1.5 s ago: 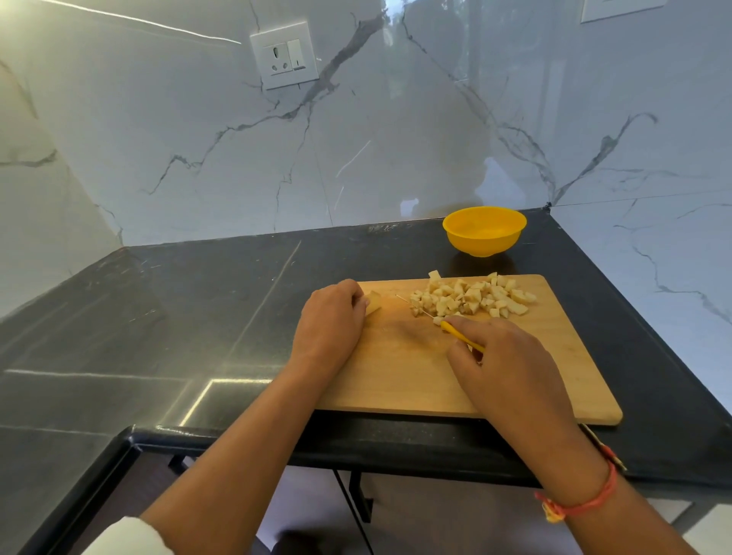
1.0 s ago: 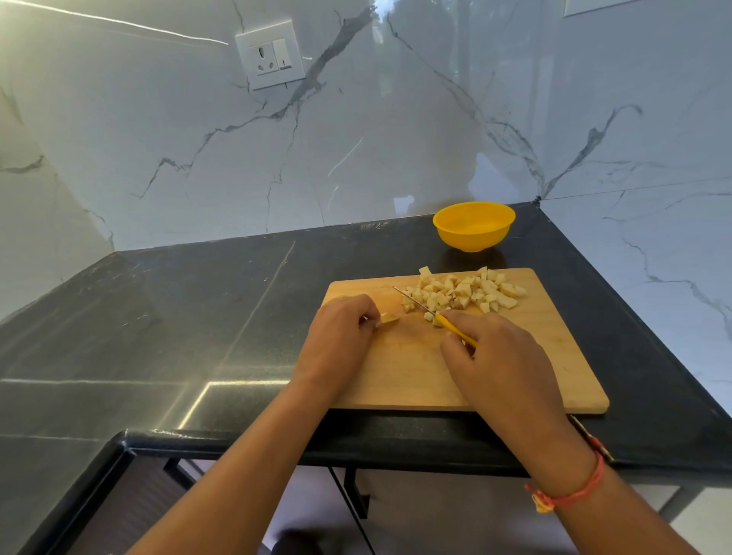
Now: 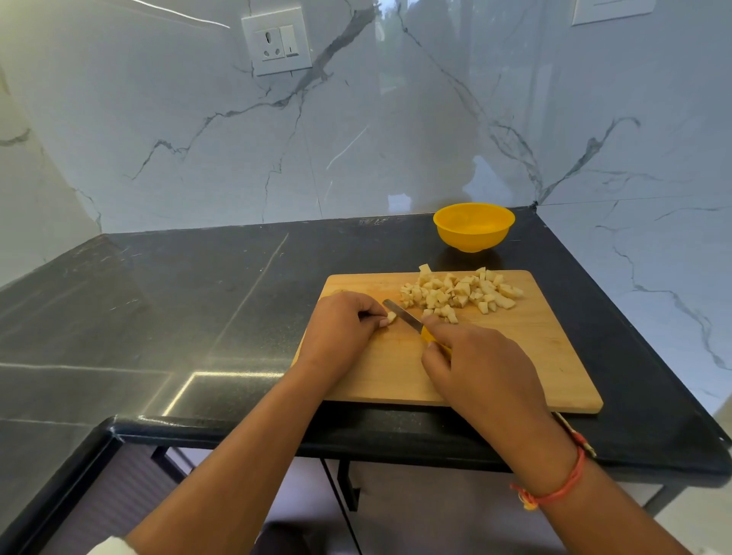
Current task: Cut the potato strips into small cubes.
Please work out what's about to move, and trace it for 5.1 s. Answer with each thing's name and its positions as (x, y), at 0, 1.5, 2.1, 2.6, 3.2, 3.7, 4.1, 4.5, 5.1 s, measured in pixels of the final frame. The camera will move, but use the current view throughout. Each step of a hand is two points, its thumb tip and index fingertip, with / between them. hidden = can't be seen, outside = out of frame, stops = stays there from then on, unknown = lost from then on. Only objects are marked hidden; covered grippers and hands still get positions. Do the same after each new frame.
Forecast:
yellow-handled knife: (423, 330) (438, 333) (426, 345) (408, 331) (434, 339) (407, 340) (439, 327) (416, 323) (421, 322)
potato strip: hidden hidden hidden hidden hidden hidden (350, 302) (356, 303) (369, 305)
left hand: (385, 315)/(389, 313) (384, 315)/(382, 305) (385, 314)/(374, 301) (380, 317)/(372, 303) (377, 313)/(371, 301) (366, 314)/(365, 297) (342, 307)/(342, 287) (362, 303)/(362, 290) (376, 301)/(369, 296)
right hand: (425, 336)/(416, 305) (447, 352)/(430, 316) (431, 356)/(416, 319) (407, 341)/(398, 308) (438, 361)/(422, 321) (409, 351)/(396, 314) (443, 339)/(433, 305) (417, 331)/(409, 300) (422, 332)/(419, 301)

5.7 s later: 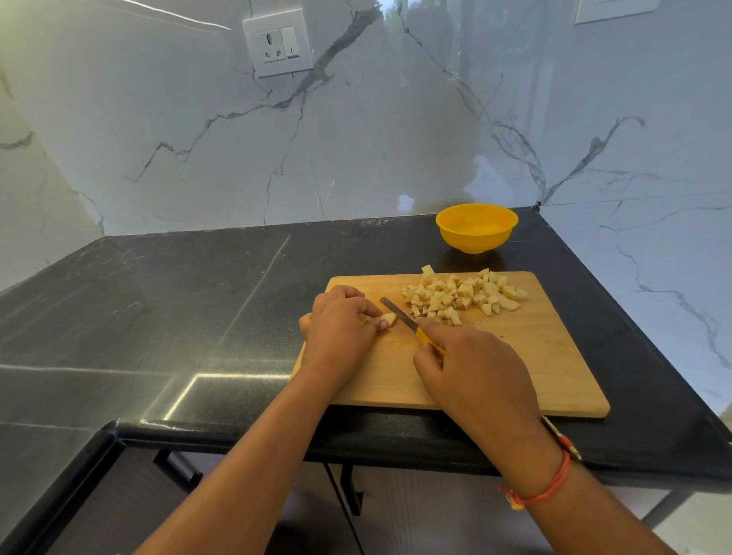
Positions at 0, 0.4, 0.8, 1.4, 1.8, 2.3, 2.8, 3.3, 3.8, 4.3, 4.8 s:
yellow-handled knife: (419, 330) (418, 337) (443, 338) (422, 345) (429, 337) (413, 341) (420, 336) (404, 341) (418, 340) (402, 340) (437, 340)
left hand: (386, 315)/(382, 310) (387, 314)/(382, 312) (384, 316)/(378, 309) (384, 317)/(378, 316) (385, 317)/(377, 316) (386, 316)/(376, 324) (379, 322)/(373, 315) (380, 319)/(376, 317) (374, 317)/(373, 313) (376, 319)/(374, 319) (380, 316)/(378, 316)
right hand: (420, 337)/(413, 305) (422, 345)/(410, 306) (450, 360)/(434, 319) (424, 351)/(411, 314) (434, 356)/(420, 317) (415, 356)/(404, 314) (422, 357)/(411, 317) (407, 351)/(394, 316) (422, 360)/(407, 319) (403, 348)/(391, 316) (449, 368)/(431, 327)

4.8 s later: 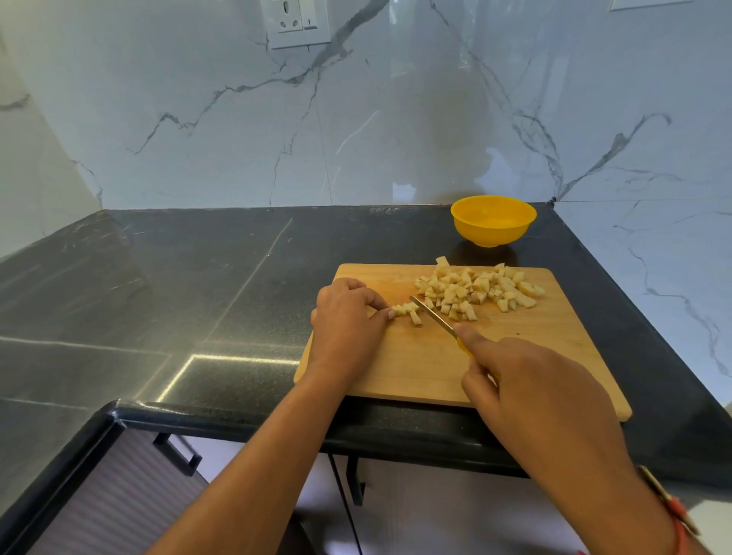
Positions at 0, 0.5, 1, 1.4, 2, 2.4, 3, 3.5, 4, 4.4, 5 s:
yellow-handled knife: (456, 334) (441, 336) (440, 322) (442, 325) (443, 326) (442, 327) (443, 326) (437, 327) (429, 327) (419, 328) (440, 325)
potato strip: hidden (359, 297) (362, 304) (368, 309) (371, 305) (371, 307) (388, 313) (391, 316) (388, 311) stops
left hand: (393, 306)/(391, 307) (363, 299)/(365, 280) (360, 303)/(363, 280) (354, 301)/(365, 281) (366, 298)/(373, 292) (381, 303)/(369, 290) (384, 310)/(388, 294) (400, 310)/(392, 294) (392, 305)/(392, 301) (393, 306)/(392, 303) (390, 306)/(389, 297)
right hand: (468, 364)/(450, 320) (454, 346)/(437, 306) (444, 337)/(435, 301) (449, 339)/(439, 306) (446, 341)/(440, 308) (446, 340)/(438, 307) (446, 341)/(440, 306) (439, 339)/(434, 300) (432, 339)/(424, 301) (422, 334)/(411, 297) (446, 344)/(433, 304)

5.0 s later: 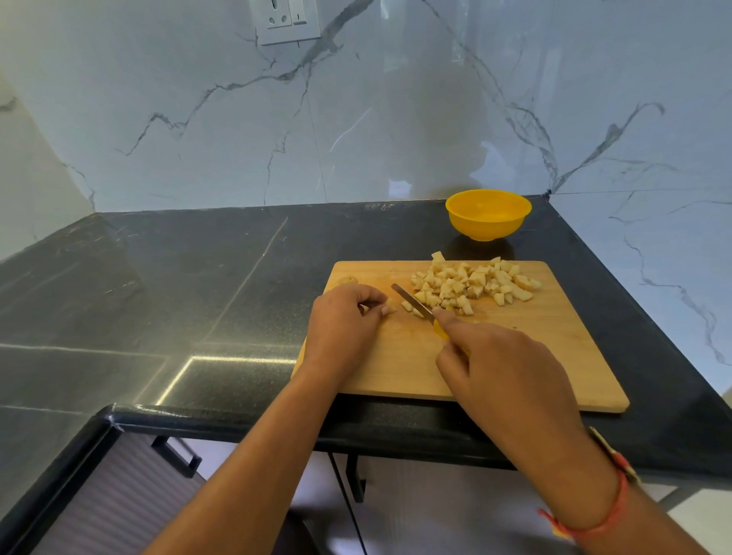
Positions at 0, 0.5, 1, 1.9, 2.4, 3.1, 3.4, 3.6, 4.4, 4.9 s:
yellow-handled knife: (436, 320) (417, 324) (443, 333) (442, 341) (411, 329) (450, 337) (410, 335) (432, 323) stops
short potato slice: (347, 280) (347, 280) (347, 280) (347, 280) (347, 280) (347, 280) (347, 280) (347, 280) (358, 282) (376, 317)
left hand: (386, 303)/(385, 293) (386, 305)/(386, 299) (387, 304)/(385, 296) (386, 305)/(377, 293) (376, 305)/(373, 295) (381, 300)/(376, 290) (329, 288)/(335, 270) (341, 287)/(334, 267) (363, 284)/(359, 275) (376, 320)/(378, 302)
right hand: (442, 339)/(428, 300) (415, 330)/(403, 292) (453, 357)/(433, 316) (454, 364)/(434, 323) (414, 345)/(401, 301) (460, 365)/(441, 323) (418, 349)/(404, 306) (438, 336)/(425, 300) (439, 337)/(433, 297) (439, 335)/(430, 295)

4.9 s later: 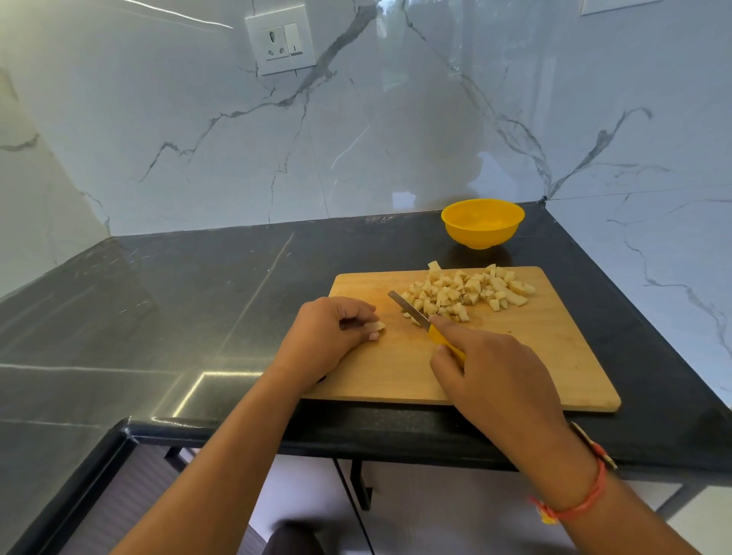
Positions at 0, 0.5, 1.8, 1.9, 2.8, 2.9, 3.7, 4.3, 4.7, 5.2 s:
yellow-handled knife: (430, 327) (409, 343) (397, 343) (394, 344) (403, 353) (404, 353) (406, 358) (428, 355) (432, 353) (423, 363)
short potato slice: (375, 326) (373, 327) (371, 330) (370, 329) (378, 329) (378, 329) (380, 331) (385, 331) stops
left hand: (375, 330)/(377, 312) (374, 326)/(368, 315) (374, 326)/(366, 322) (372, 326)/(368, 324) (368, 325)/(379, 304) (372, 327)/(390, 316) (373, 326)/(389, 322) (382, 329)/(391, 313) (393, 334)/(395, 329) (390, 331)/(393, 333)
right hand: (433, 341)/(424, 304) (413, 352)/(398, 313) (401, 352)/(385, 310) (398, 351)/(383, 312) (410, 359)/(391, 314) (410, 361)/(390, 314) (412, 367)/(387, 322) (429, 362)/(410, 330) (433, 358)/(413, 331) (423, 371)/(405, 325)

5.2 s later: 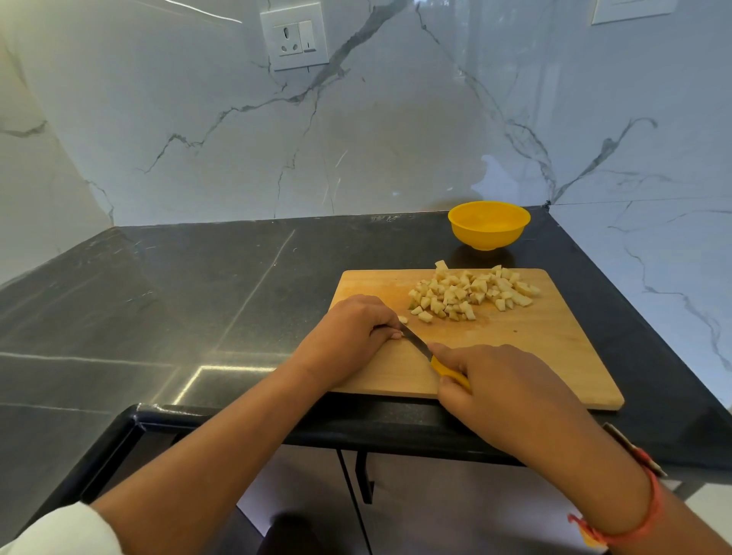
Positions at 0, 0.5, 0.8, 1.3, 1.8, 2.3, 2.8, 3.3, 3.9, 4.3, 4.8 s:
yellow-handled knife: (432, 358) (431, 355) (440, 361) (452, 361) (461, 334) (459, 337) (446, 340) (446, 336) (440, 341) (438, 336) (434, 336)
left hand: (399, 327)/(402, 328) (398, 327)/(400, 334) (399, 328)/(401, 332) (395, 317)/(392, 320) (398, 320)/(408, 319) (410, 329)/(409, 305) (405, 320)/(406, 305) (403, 319)/(409, 315) (397, 321)/(402, 310) (400, 322)/(404, 310) (399, 320)/(399, 314)
right hand: (433, 366)/(415, 321) (430, 366)/(414, 327) (443, 370)/(422, 325) (457, 373)/(432, 327) (471, 346)/(449, 316) (463, 351)/(448, 314) (446, 352)/(436, 310) (447, 347)/(437, 306) (443, 350)/(429, 315) (442, 344)/(427, 312) (435, 346)/(423, 310)

